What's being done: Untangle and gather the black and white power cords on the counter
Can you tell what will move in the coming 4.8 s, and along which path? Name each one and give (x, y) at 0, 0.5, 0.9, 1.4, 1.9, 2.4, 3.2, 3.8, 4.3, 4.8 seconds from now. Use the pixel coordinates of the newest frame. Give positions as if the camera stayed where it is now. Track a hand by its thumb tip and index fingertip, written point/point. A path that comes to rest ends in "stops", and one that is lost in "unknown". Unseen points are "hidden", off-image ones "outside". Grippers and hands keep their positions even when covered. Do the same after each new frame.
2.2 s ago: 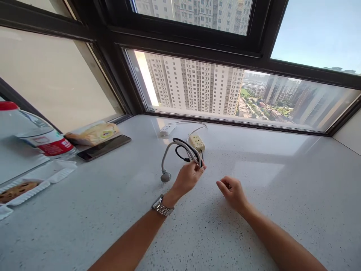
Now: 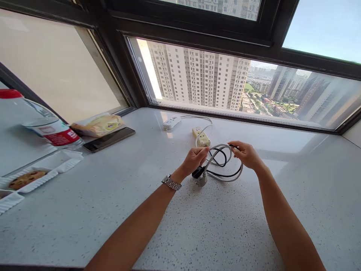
yellow power strip with black cord: (214, 151) (212, 152) (214, 153) (222, 151) (236, 152) (231, 158) (232, 153) (235, 149) (233, 143) (213, 149)
white power strip with grey-white cord: (214, 153) (213, 153) (211, 146) (220, 143) (221, 152) (204, 157) (218, 151) (227, 150) (221, 150) (231, 151)
left hand: (209, 148)/(198, 160) (202, 149)/(190, 158) (197, 147)/(188, 159) (217, 162)/(219, 164) (217, 160)/(218, 149) (188, 152)/(182, 153) (206, 156)/(206, 150) (253, 186)/(254, 179) (256, 156)/(249, 157) (186, 133)/(185, 148)
right hand: (232, 149)/(226, 145) (239, 144)/(237, 151) (260, 143)/(255, 151) (311, 165)/(305, 170) (320, 172)/(311, 172) (322, 174)/(316, 175) (337, 180)/(327, 176) (326, 172)/(314, 172) (348, 184)/(332, 182) (338, 180)/(327, 180)

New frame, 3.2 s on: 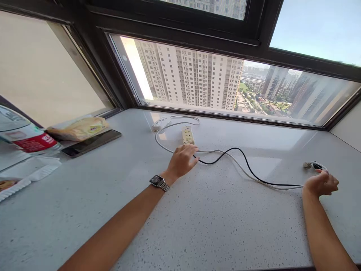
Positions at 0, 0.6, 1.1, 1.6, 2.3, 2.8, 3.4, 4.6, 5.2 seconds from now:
yellow power strip with black cord: (226, 153) (227, 149) (224, 143) (203, 150) (177, 157) (187, 167) (191, 176) (191, 177) (198, 175)
white power strip with grey-white cord: (209, 151) (217, 150) (212, 151) (222, 151) (217, 151) stops
left hand: (197, 157)/(198, 151) (246, 185)/(246, 178) (246, 155)/(240, 157) (173, 134)/(173, 150) (134, 160)/(124, 171) (220, 198)/(222, 185) (227, 188)/(229, 185) (223, 172)/(225, 178) (174, 151)/(165, 165)
right hand: (324, 175)/(315, 172) (314, 168)/(303, 168) (334, 177)/(320, 177) (326, 175)/(316, 175) (316, 171)/(314, 171) unknown

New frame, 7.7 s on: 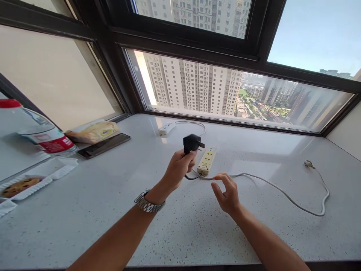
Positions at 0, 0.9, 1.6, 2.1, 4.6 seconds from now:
yellow power strip with black cord: (203, 167) (204, 162) (217, 161) (217, 158) (279, 153)
white power strip with grey-white cord: (243, 174) (243, 174) (243, 174) (193, 172) (226, 173)
left hand: (199, 149)/(189, 160) (185, 142)/(177, 157) (213, 148)/(208, 154) (194, 155)/(196, 156) (209, 170)/(208, 176)
right hand: (215, 183)/(213, 180) (205, 160)/(220, 152) (217, 167)/(224, 154) (198, 176)/(202, 170) (324, 124)/(326, 128)

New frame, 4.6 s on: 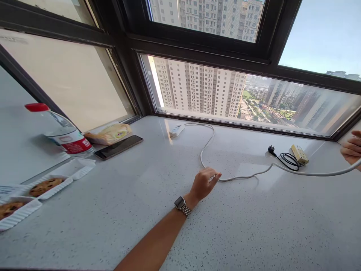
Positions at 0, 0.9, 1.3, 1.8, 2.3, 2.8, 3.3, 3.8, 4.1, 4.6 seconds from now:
white power strip with grey-white cord: (237, 178) (221, 178) (215, 176) (193, 186) (218, 186) (229, 161) (219, 173) (191, 185) (228, 159) (208, 186)
left hand: (220, 173)/(218, 180) (81, 126)/(100, 145) (212, 147)/(220, 162) (65, 130)/(67, 147) (186, 167)/(175, 189) (222, 174)/(216, 192) (212, 165)/(206, 180) (96, 156)/(91, 189) (207, 181)/(204, 200) (181, 154)/(173, 171)
right hand: (342, 129)/(345, 134) (258, 181)/(272, 192) (216, 199)/(229, 204) (249, 194)/(263, 195) (241, 184)/(249, 194) (251, 145)/(247, 156) (221, 210)/(227, 214) (249, 189)/(262, 196) (236, 175)/(236, 187) (226, 207)/(238, 211)

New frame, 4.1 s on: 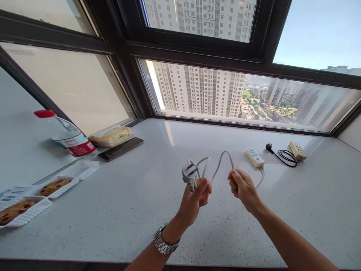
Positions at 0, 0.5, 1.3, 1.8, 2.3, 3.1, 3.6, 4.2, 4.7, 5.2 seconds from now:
white power strip with grey-white cord: (223, 157) (205, 183) (228, 195) (240, 193) (286, 194) (317, 190) (328, 190) (298, 177) stops
left hand: (202, 177)/(201, 196) (177, 152)/(171, 169) (231, 186)/(219, 195) (249, 196)/(240, 193) (254, 190)/(253, 185) (241, 188)/(241, 193) stops
right hand: (232, 172)/(232, 184) (224, 204)/(236, 207) (226, 162)/(227, 166) (232, 172)/(233, 173) (291, 169)/(288, 168) (323, 212)/(309, 199) (340, 215)/(326, 199) (339, 173)/(332, 170) (284, 183)/(288, 194) (318, 208)/(323, 202)

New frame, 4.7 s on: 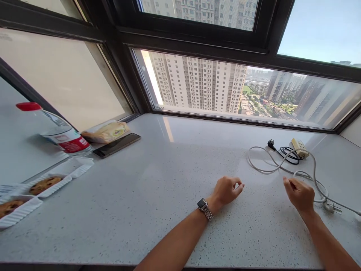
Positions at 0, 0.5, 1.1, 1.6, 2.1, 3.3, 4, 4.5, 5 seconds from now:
yellow power strip with black cord: (292, 152) (292, 152) (292, 152) (295, 154) (300, 135) (281, 167) (245, 152) (245, 161) (245, 178)
white power strip with grey-white cord: (299, 173) (300, 175) (256, 161) (254, 159) (263, 160) (259, 161) (256, 156) stops
left hand: (243, 185)/(241, 189) (244, 186)/(242, 190) (242, 181)/(240, 179) (225, 169)/(226, 162) (228, 167)/(231, 161) (190, 97)/(193, 111) (159, 136)/(161, 140) (186, 168)/(181, 173) (235, 173)/(233, 174)
right hand: (287, 182)/(291, 192) (321, 206)/(326, 200) (261, 154)/(257, 151) (273, 149)/(275, 153) (255, 142)/(253, 141) (216, 188)/(212, 185) (249, 168)/(249, 174) (243, 170)/(251, 179) (239, 185)/(245, 187)

